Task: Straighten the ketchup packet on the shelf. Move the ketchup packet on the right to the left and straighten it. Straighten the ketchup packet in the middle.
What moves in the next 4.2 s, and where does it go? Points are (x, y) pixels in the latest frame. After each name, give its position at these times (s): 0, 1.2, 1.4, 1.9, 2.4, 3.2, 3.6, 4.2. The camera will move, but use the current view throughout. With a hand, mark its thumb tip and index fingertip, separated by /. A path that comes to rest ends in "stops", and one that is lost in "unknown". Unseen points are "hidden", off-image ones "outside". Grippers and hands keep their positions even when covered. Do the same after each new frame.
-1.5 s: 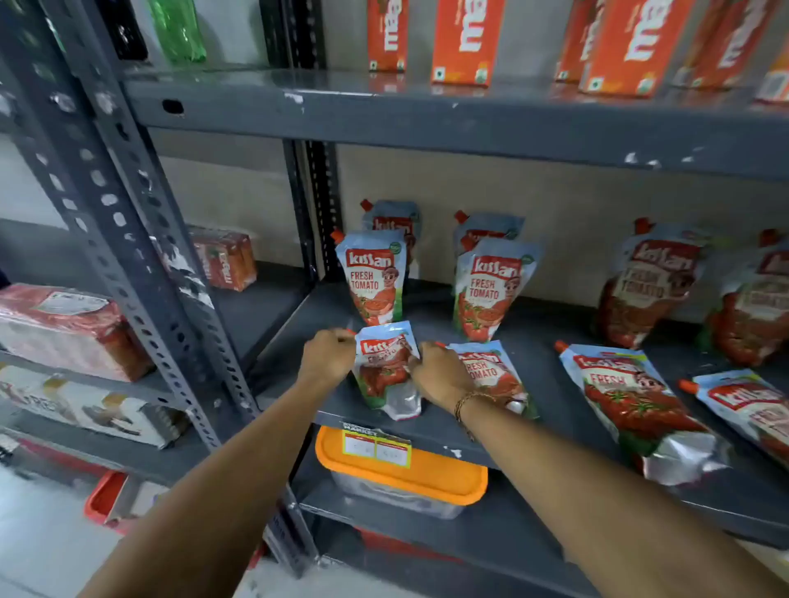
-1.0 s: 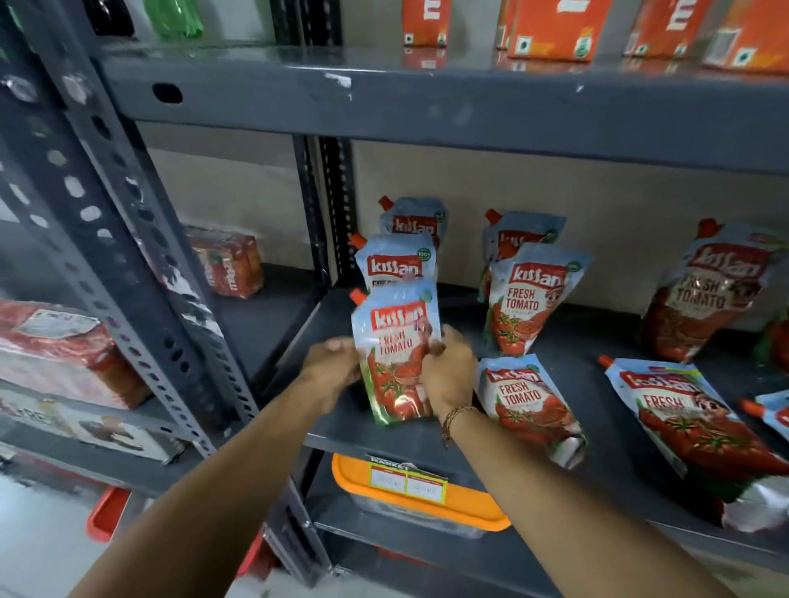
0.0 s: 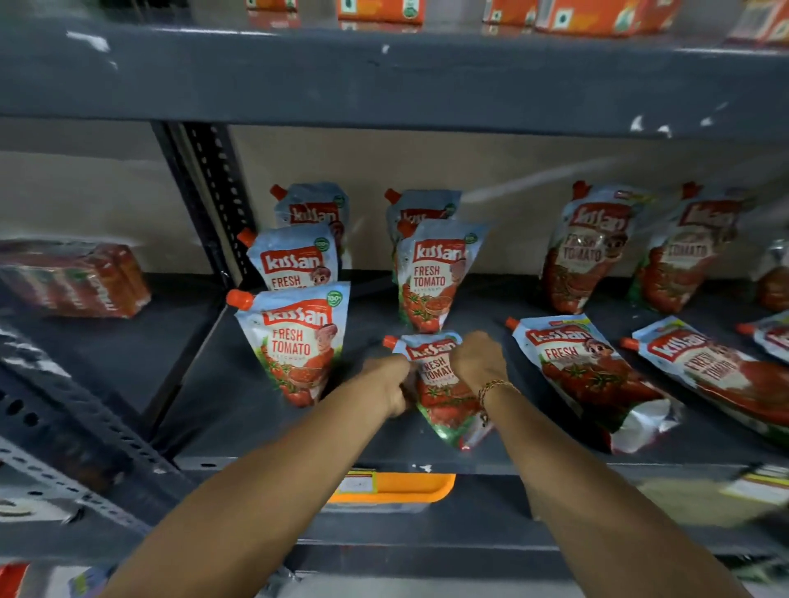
small Kissan ketchup pouch: (441, 385) (438, 334) stops
large Kissan ketchup pouch: (592, 377) (586, 377) (601, 341) (625, 322) stops
large Kissan ketchup pouch: (720, 374) (720, 374) (720, 374) (720, 374) outside (784, 316) stops
large Kissan ketchup pouch: (772, 335) (772, 335) (772, 335) (772, 335) (772, 335) outside outside outside
left hand: (420, 372)/(427, 361) (554, 361)/(558, 361) (567, 328)/(564, 325) (586, 370)/(564, 374) (712, 347)/(708, 346) outside outside outside
right hand: (466, 348)/(470, 347) (597, 342)/(598, 349) (625, 313)/(621, 322) (701, 323)/(685, 303) (770, 330)/(761, 334) outside outside outside

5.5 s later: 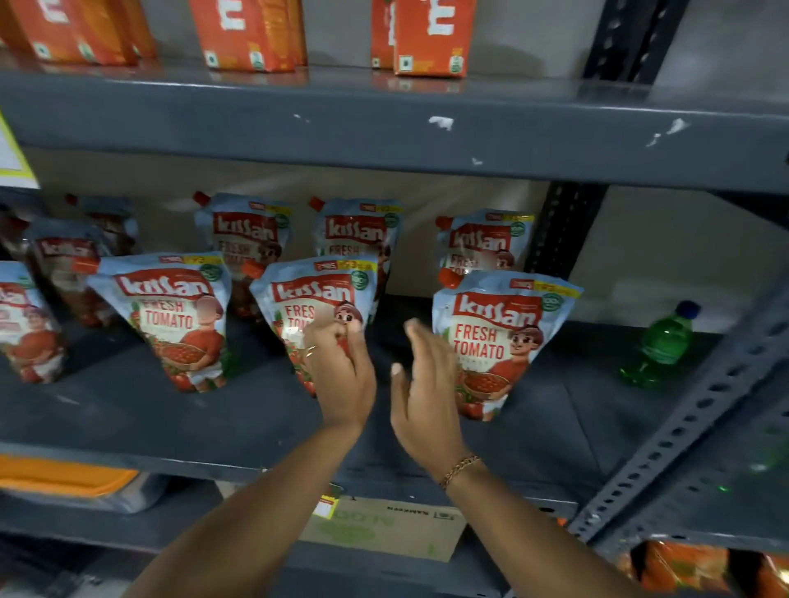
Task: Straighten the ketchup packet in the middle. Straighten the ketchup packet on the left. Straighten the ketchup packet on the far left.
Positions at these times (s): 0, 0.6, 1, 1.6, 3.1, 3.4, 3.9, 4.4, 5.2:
large Kissan ketchup pouch: (174, 321) (174, 321) (174, 321) (174, 321) (212, 318) (203, 315) (215, 319) stops
large Kissan ketchup pouch: (312, 318) (331, 323) (343, 323) (342, 313) (352, 330) (352, 330) (352, 330) (352, 330) hidden
left hand: (351, 317)/(353, 335) (289, 263)/(291, 265) (301, 266)/(305, 272) (291, 304)/(296, 297) (161, 264)/(178, 275) (46, 297)/(96, 315) outside/(9, 312) outside outside
right hand: (397, 362)/(409, 323) (384, 298)/(374, 300) (395, 302)/(384, 302) (298, 341)/(303, 354) (236, 305)/(225, 311) (200, 330)/(179, 357) (36, 309)/(26, 307) (34, 309)/(30, 308) outside

